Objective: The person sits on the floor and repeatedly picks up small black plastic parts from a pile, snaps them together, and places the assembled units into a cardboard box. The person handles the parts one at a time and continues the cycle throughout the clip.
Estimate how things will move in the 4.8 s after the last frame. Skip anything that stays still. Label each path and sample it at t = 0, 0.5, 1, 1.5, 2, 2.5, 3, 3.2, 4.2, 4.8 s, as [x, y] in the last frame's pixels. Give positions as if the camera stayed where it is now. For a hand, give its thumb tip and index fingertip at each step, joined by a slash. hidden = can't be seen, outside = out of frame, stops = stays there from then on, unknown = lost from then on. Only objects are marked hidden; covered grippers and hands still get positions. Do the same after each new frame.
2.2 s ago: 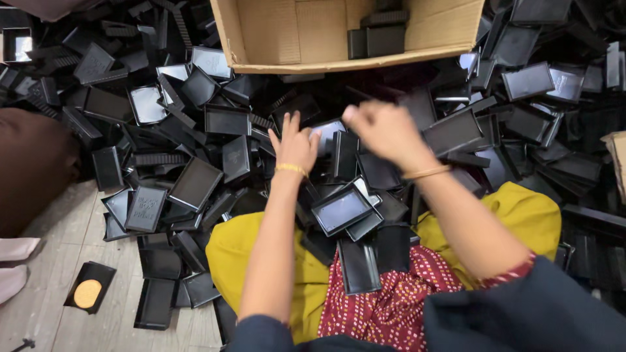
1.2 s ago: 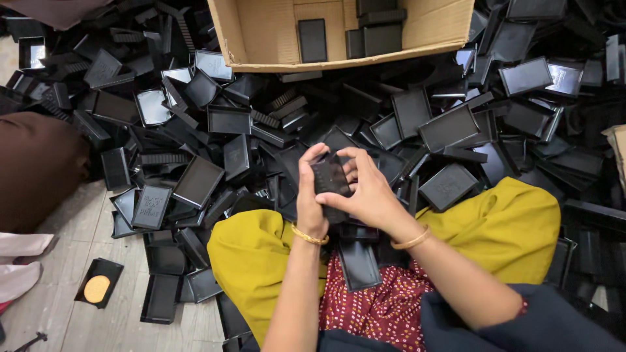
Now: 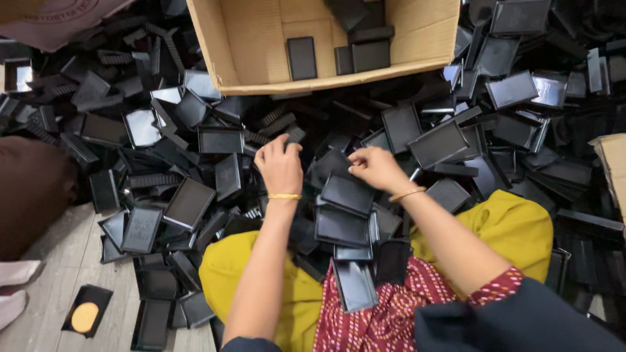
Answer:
black ribbed plastic case: [331, 166] [329, 202] [337, 205] [336, 219] [374, 73] [374, 73] [374, 73] hidden hidden hidden
black ribbed plastic case: hidden hidden hidden hidden hidden [343, 212] [353, 220] [352, 226] hidden hidden
black ribbed case half: hidden hidden hidden hidden hidden hidden hidden hidden [329, 242] [336, 224]
black plastic case half: hidden hidden hidden hidden hidden hidden hidden hidden [344, 211] [356, 218]
left hand: [296, 154]/[297, 147] [308, 176]/[308, 165] [312, 187]/[329, 177] [305, 193]/[313, 201] [344, 158]/[336, 156] [329, 188]/[338, 175] [332, 199]/[347, 187] [332, 192]/[332, 202] [315, 243]/[324, 224] [322, 211]/[332, 196]
right hand: [351, 169]/[351, 158] [331, 221]/[344, 190] [334, 226]/[342, 190] [339, 231]/[345, 217] [372, 176]/[379, 172] [350, 225]/[354, 199] [348, 230]/[356, 203] [354, 232]/[349, 221] [363, 218]/[363, 205] [349, 240]/[363, 206]

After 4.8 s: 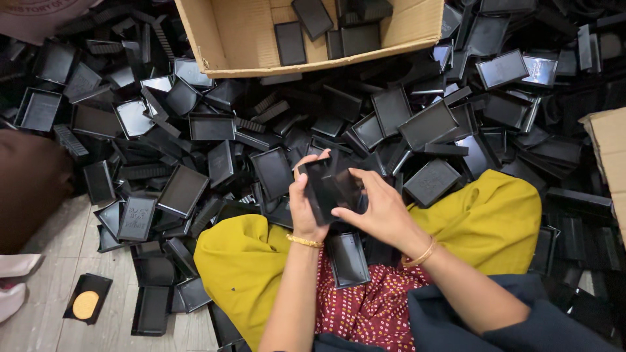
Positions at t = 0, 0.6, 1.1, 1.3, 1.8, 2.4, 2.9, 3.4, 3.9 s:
black ribbed case half: [321, 192] [330, 206] [344, 29] hidden hidden hidden hidden hidden hidden
black plastic case half: [344, 184] [333, 203] [344, 29] hidden hidden hidden hidden hidden hidden
black ribbed plastic case: hidden [338, 166] [338, 166] [329, 168] [337, 195] [334, 203] [311, 185] hidden hidden
black ribbed case half: hidden hidden hidden hidden hidden [290, 214] [291, 210] [291, 207] [332, 181]
left hand: [302, 176]/[315, 158] [304, 165]/[322, 180] [319, 172]/[308, 174] [327, 198]/[318, 166] [322, 195]/[314, 167] [305, 178]/[328, 169] [267, 174]/[283, 169] [329, 222]/[329, 218] [311, 175]/[309, 157]
right hand: [337, 210]/[353, 168] [333, 227]/[331, 203] [354, 84]/[348, 63] [349, 170]/[328, 144] [343, 205]/[341, 163] [343, 211]/[343, 185] [330, 203]/[330, 178] [328, 177]/[324, 157] [356, 179]/[356, 159]

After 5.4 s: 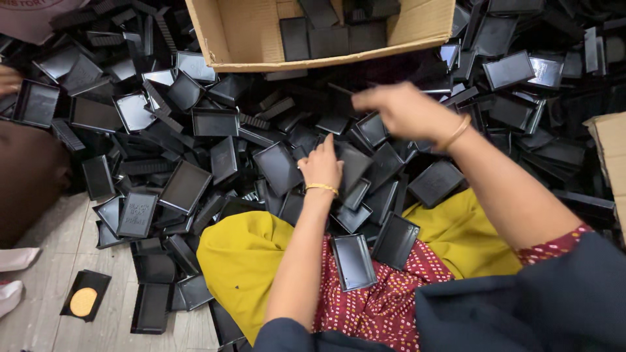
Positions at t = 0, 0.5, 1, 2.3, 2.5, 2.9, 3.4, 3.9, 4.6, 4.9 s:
black plastic case half: [349, 166] [335, 189] [365, 198] hidden hidden hidden hidden hidden hidden hidden
black embossed case lid: hidden [381, 180] [370, 195] hidden hidden hidden hidden hidden hidden hidden
black ribbed plastic case: hidden hidden hidden hidden hidden [513, 132] [501, 95] [550, 122] [481, 133] [484, 134]
black plastic tray: [394, 108] [394, 108] [394, 108] [476, 140] [492, 99] hidden hidden hidden hidden hidden
left hand: [341, 165]/[328, 138] [327, 180]/[322, 158] [331, 177]/[351, 160] [421, 187]/[414, 176] [408, 151]/[409, 141] [432, 153]/[433, 136] [446, 125]/[469, 105] [454, 106]/[464, 98] [440, 112]/[452, 102] [454, 113]/[461, 103]
right hand: [383, 111]/[357, 101] [388, 168]/[387, 142] [374, 221]/[374, 184] [491, 149]/[499, 116] [482, 149]/[484, 129] [518, 174]/[503, 165] [490, 109]/[493, 89] [531, 137]/[545, 109] [493, 152]/[492, 122] [493, 152]/[486, 123]

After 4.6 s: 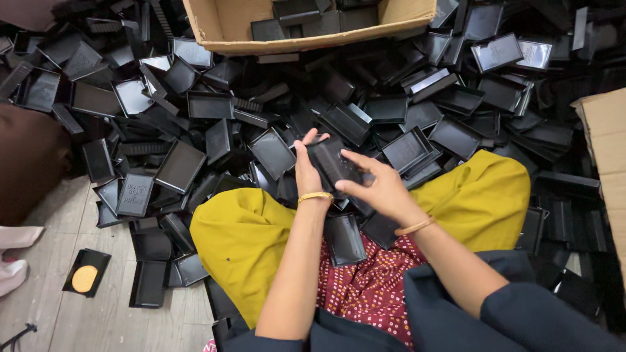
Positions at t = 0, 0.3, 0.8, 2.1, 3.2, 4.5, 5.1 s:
black ribbed plastic case: [333, 164] [336, 166] [338, 180] hidden hidden hidden hidden
left hand: [294, 140]/[314, 128] [304, 142]/[322, 130] [308, 147]/[306, 164] [286, 147]/[309, 130] [273, 105]/[257, 72] [291, 154]/[321, 145] [290, 154]/[309, 169]
right hand: [340, 187]/[345, 152] [343, 186]/[342, 152] [352, 190]/[347, 177] [335, 190]/[344, 161] [340, 105]/[344, 90] [344, 183]/[352, 148] [341, 205]/[352, 186]

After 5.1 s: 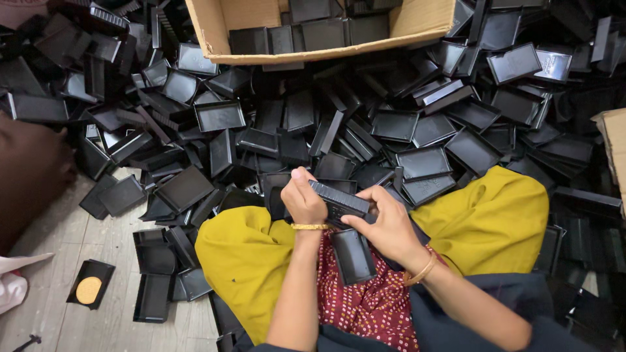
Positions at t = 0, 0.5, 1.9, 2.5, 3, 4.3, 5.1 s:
black ribbed plastic case: [339, 202] outside hidden hidden hidden hidden hidden
black ribbed plastic case: hidden hidden [334, 200] [307, 88] hidden hidden hidden
black plastic case half: hidden hidden [297, 160] [297, 160] [294, 169] [313, 207] hidden
black ribbed case half: hidden hidden hidden hidden [354, 126] [315, 207] hidden
left hand: [297, 170]/[315, 183] [312, 105]/[295, 90] [298, 166]/[323, 170] [277, 132]/[277, 126] [290, 164]/[280, 150] [274, 179]/[294, 188] [234, 137]/[231, 130]
right hand: [346, 222]/[359, 203] [363, 95]/[362, 93] [348, 215]/[334, 196] [339, 100]/[346, 81] [363, 146]/[362, 124] [324, 225]/[334, 207] [284, 219]/[285, 201]

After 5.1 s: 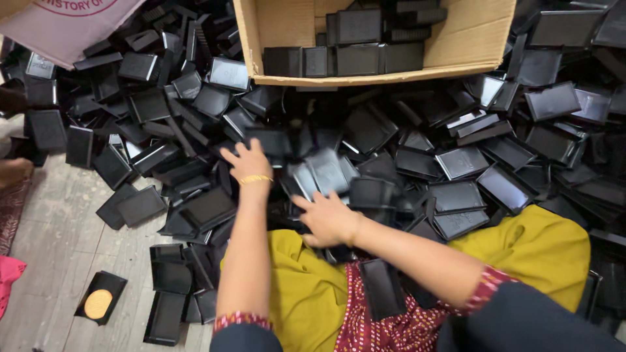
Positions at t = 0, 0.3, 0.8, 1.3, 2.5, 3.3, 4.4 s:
black ribbed case half: hidden [315, 199] [347, 224] [342, 220] hidden hidden hidden
black plastic case half: hidden hidden [415, 224] [368, 205] hidden hidden hidden
black plastic case: hidden hidden hidden hidden hidden [347, 218] [396, 61]
left hand: [259, 152]/[256, 144] [294, 199]/[297, 192] [326, 228]/[338, 209] [327, 209]/[330, 184] [285, 189]/[282, 175] [319, 194]/[337, 182] [336, 163]/[330, 154]
right hand: [308, 243]/[309, 222] [368, 261]/[357, 232] [410, 196]/[406, 175] [368, 233]/[379, 190] [361, 189]/[350, 183] [357, 225]/[368, 202] [405, 123]/[397, 107]

